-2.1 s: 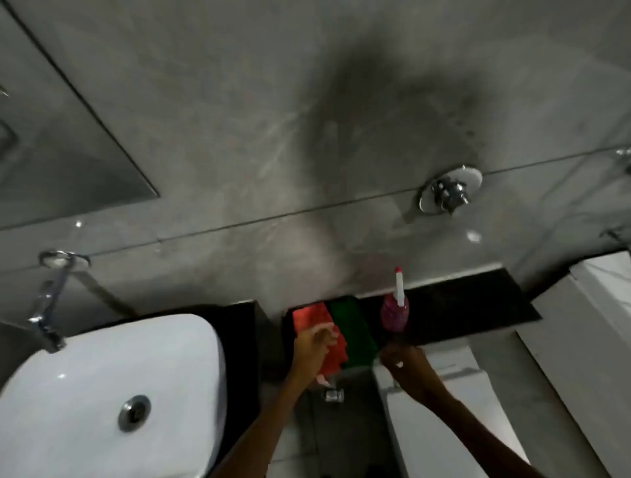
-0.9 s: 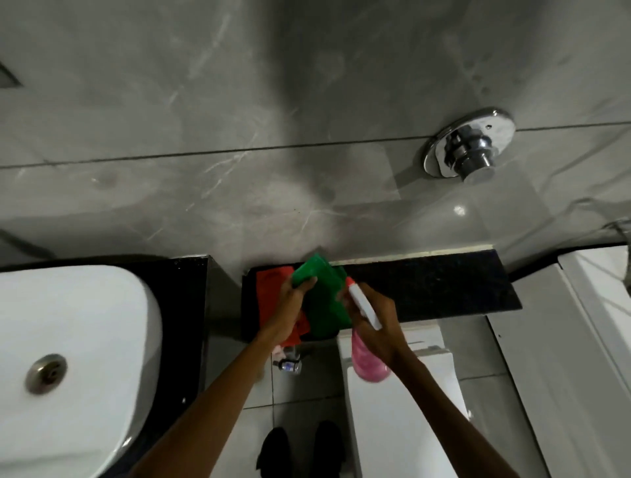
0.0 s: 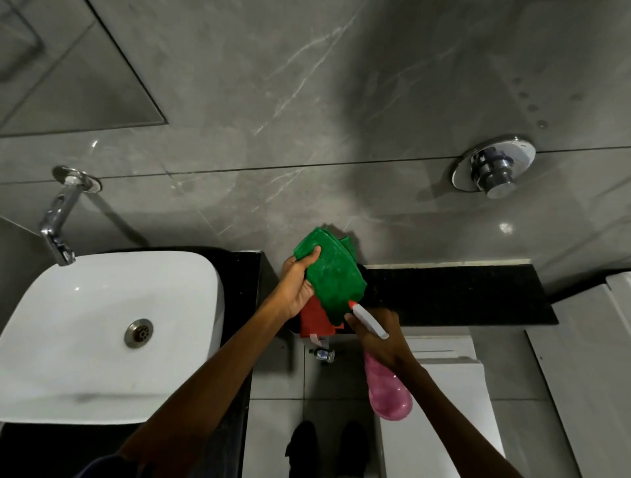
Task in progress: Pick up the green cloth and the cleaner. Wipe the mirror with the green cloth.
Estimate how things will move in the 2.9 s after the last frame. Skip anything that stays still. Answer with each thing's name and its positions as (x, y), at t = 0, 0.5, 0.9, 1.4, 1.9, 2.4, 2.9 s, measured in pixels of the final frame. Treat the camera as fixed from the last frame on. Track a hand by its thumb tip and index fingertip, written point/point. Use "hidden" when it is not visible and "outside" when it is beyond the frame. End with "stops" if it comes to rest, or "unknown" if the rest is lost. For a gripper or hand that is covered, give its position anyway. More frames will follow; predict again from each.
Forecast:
green cloth: (332, 273) (329, 271) (299, 284) outside hidden hidden hidden
pink spray bottle: (385, 373) (395, 276) (382, 273) stops
left hand: (321, 252)/(329, 248) (316, 248)/(323, 246) (287, 251)/(299, 249) outside unknown
right hand: (348, 314)/(350, 317) (394, 268)/(405, 252) (344, 266)/(339, 249) outside unknown

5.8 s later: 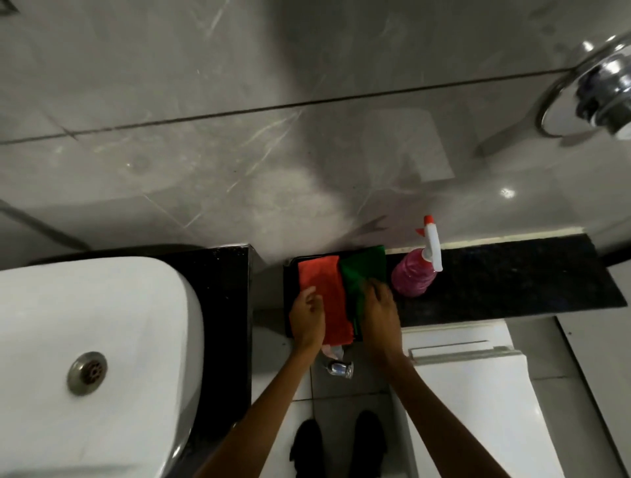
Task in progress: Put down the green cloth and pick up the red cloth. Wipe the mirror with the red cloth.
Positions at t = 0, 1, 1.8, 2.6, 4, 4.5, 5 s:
green cloth: (363, 281) (343, 359) hidden hidden hidden hidden hidden
red cloth: (324, 296) (194, 258) hidden hidden hidden hidden hidden
left hand: (317, 297)/(316, 290) (171, 245)/(169, 204) unknown
right hand: (364, 304)/(363, 282) (218, 240)/(210, 212) unknown

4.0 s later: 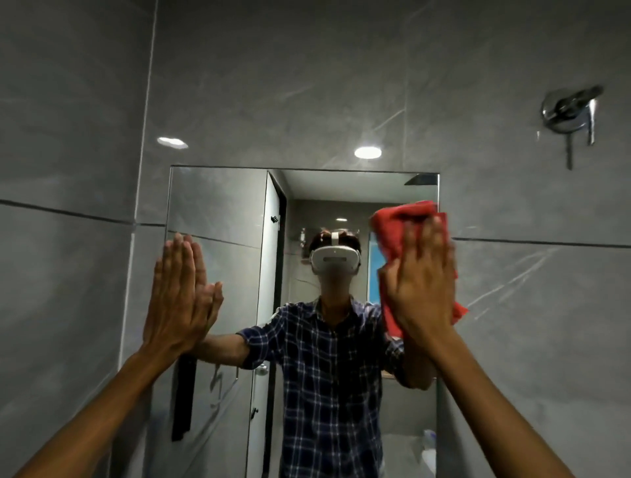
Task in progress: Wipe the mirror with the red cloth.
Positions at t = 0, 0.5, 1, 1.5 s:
red cloth: (414, 264) (258, 249) (378, 279) (300, 386)
left hand: (213, 285)/(189, 241) (202, 284)/(186, 245) (208, 285)/(187, 246) (220, 409)/(200, 368)
right hand: (393, 260)/(419, 219) (234, 263)/(236, 214) (354, 266)/(399, 253) (289, 406)/(269, 367)

